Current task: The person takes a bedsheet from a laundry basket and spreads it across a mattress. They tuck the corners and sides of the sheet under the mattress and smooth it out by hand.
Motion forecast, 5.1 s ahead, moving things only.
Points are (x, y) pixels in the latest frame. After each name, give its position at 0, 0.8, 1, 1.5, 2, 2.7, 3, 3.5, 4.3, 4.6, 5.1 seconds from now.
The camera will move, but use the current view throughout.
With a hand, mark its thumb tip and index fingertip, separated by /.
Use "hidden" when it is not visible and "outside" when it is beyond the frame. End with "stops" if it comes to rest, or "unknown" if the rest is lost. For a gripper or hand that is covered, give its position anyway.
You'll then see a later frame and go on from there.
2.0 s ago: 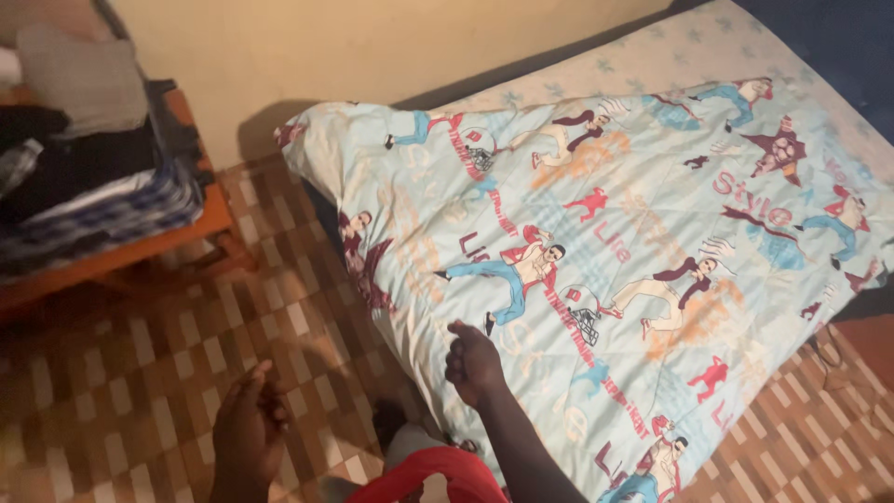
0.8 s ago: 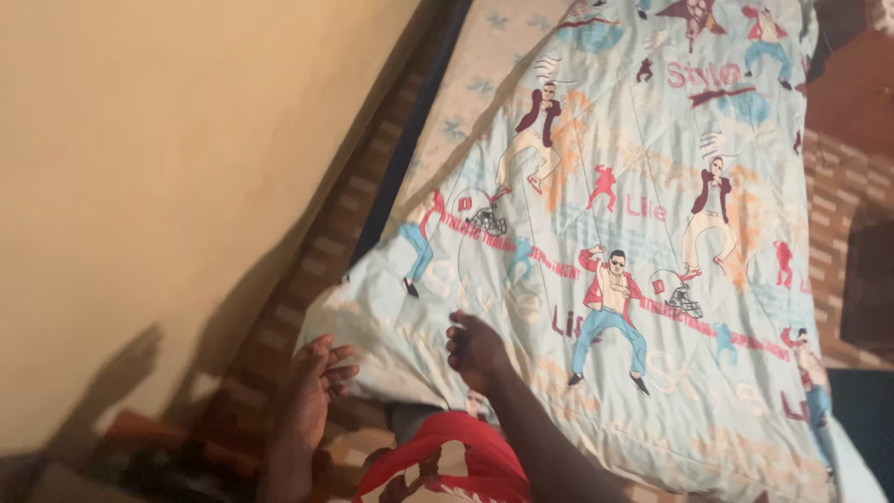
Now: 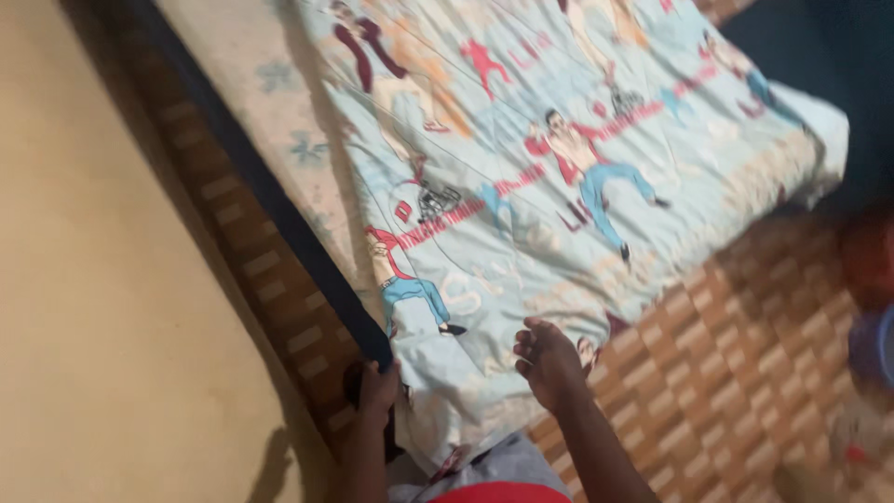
light blue cartoon-print bedsheet: (524, 105) (569, 118) (550, 78) (500, 10) (474, 13) outside outside outside outside outside outside
left hand: (399, 356)/(378, 358) (456, 330)/(477, 332) (470, 251)/(499, 255) (348, 85)/(371, 87) (277, 92)/(292, 90) (366, 92)/(386, 106) (360, 30)/(376, 42) outside outside outside outside
right hand: (535, 329)/(527, 326) (490, 372)/(491, 359) (540, 335)/(526, 331) (480, 331)/(514, 319) (403, 348)/(418, 341) (333, 62)/(347, 53) (338, 1)/outside outside/(348, 17) (262, 12)/(280, 22) outside outside

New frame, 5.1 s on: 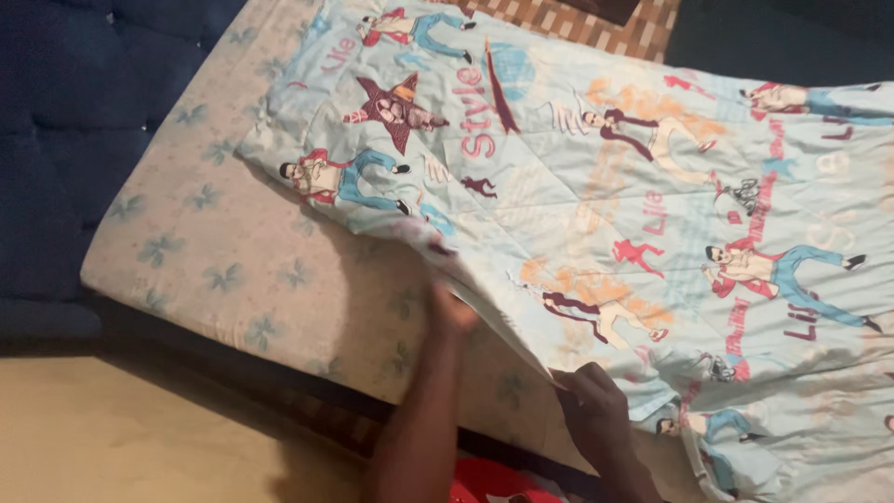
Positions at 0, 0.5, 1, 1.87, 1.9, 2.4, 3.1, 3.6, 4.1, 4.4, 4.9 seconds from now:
light blue cartoon-print bedsheet: (615, 231) (607, 203) (603, 210) (574, 218) (573, 219) (556, 205) (500, 202) (486, 202) (467, 194) (483, 228) (527, 199)
left hand: (449, 263)/(460, 249) (322, 299)/(326, 277) (423, 309)/(431, 300) (279, 246)/(274, 243) (273, 245)/(268, 241) (233, 282)/(271, 277) (78, 289)/(92, 289) (158, 295)/(191, 296) (107, 281)/(136, 278) (158, 340)/(160, 333) (237, 302)/(216, 309)
right hand: (555, 389)/(553, 373) (517, 415)/(510, 404) (430, 331)/(431, 307) (262, 257)/(270, 221) (261, 254)/(267, 221) (238, 261)/(229, 228) (236, 230)/(244, 218) (271, 126)/(287, 133) (252, 83)/(256, 89) (284, 118)/(288, 124) (292, 122)/(303, 134)

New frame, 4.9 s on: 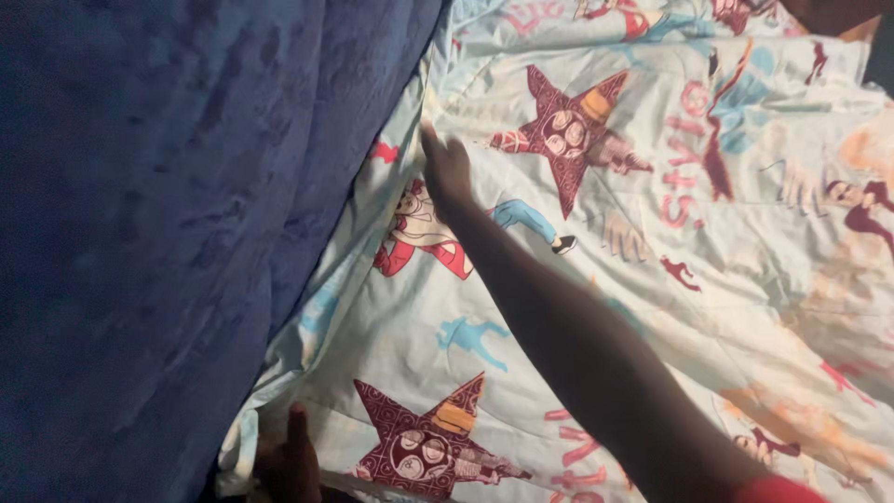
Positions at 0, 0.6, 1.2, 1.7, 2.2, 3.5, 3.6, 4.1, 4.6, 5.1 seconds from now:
light blue cartoon-print bedsheet: (691, 279) (779, 325) (779, 325) (779, 325) (779, 325) outside outside outside outside outside
left hand: (287, 425)/(247, 426) (502, 435)/(487, 399) outside outside outside outside outside outside outside outside
right hand: (424, 142)/(427, 159) (828, 488)/(794, 467) outside outside outside outside outside outside outside outside

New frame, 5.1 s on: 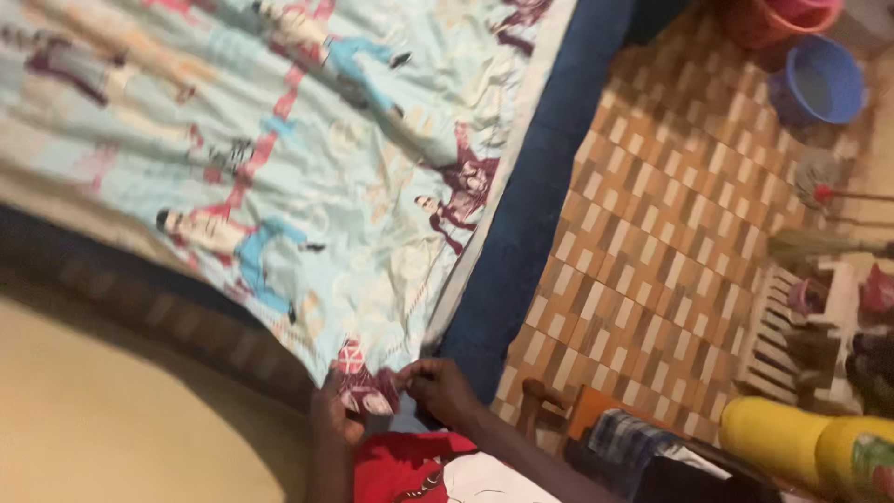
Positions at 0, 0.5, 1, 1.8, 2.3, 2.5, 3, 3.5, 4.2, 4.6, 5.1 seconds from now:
light blue cartoon-print bedsheet: (265, 112) (245, 143) (191, 81) (220, 173) (282, 165) (297, 154) (341, 117) (364, 20) outside outside outside
left hand: (337, 365)/(344, 357) (363, 391)/(375, 377) (201, 278)/(225, 267) (307, 389)/(305, 390) (428, 338)/(412, 324) (417, 330)/(411, 323) (423, 339)/(424, 344) (517, 163)/(512, 152) (532, 79)/(531, 87) outside outside
right hand: (408, 381)/(403, 378) (387, 450)/(363, 394) (377, 423)/(388, 407) (384, 322)/(382, 308) (494, 266)/(500, 258) (516, 237)/(518, 230) (576, 196)/(572, 194) (621, 119)/(614, 124) outside outside outside

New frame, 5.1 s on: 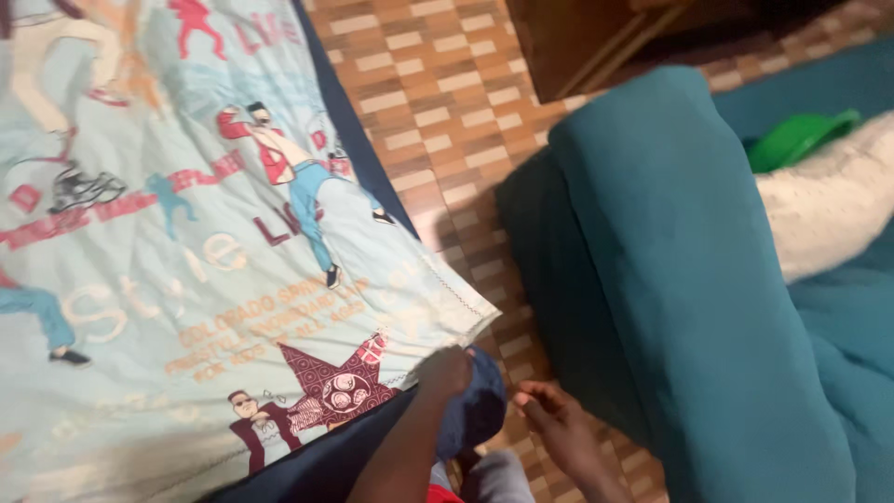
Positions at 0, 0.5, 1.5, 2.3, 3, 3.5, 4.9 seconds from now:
light blue cartoon-print bedsheet: (168, 196) outside (109, 247) (168, 248) (36, 185) (36, 185) outside
left hand: (466, 360)/(462, 361) (377, 328)/(372, 324) (318, 352)/(335, 347) (326, 235)/(332, 239) (250, 175)/(259, 182) outside outside
right hand: (521, 398)/(515, 390) (469, 290)/(473, 291) (350, 123)/(351, 131) (386, 44)/(399, 53) outside outside outside

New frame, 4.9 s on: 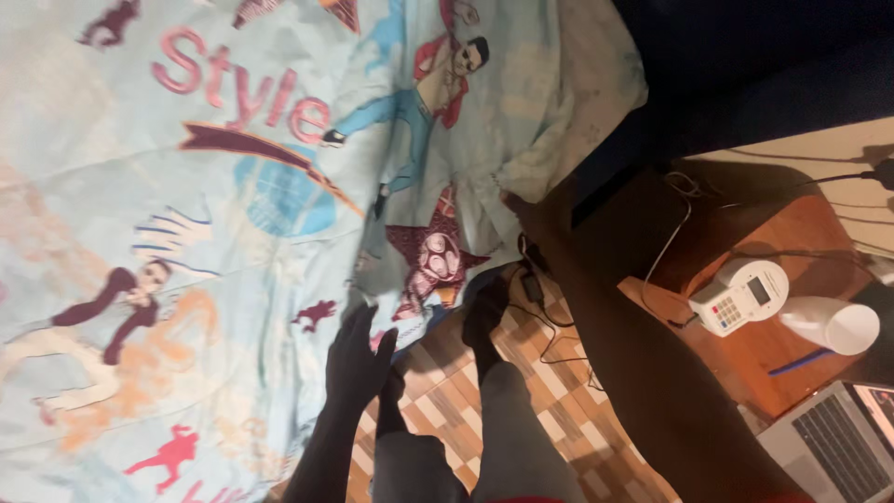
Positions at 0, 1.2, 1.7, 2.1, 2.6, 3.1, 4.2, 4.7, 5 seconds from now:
light blue cartoon-print bedsheet: (210, 210) (252, 303) (243, 300) (242, 167) outside (317, 13) (321, 16) (334, 32) (297, 26)
left hand: (388, 331)/(369, 306) (357, 338)/(323, 326) (356, 363)/(316, 341) (329, 324)/(319, 312) (545, 75)/(529, 38) (563, 37)/(554, 9) outside outside outside
right hand: (520, 180)/(563, 173) (473, 214)/(488, 197) (485, 220)/(496, 210) (583, 140)/(587, 128) (647, 13)/(653, 9) (563, 86)/(568, 64) (568, 31)/(564, 19) (610, 132)/(617, 107) (654, 94)/(633, 88)

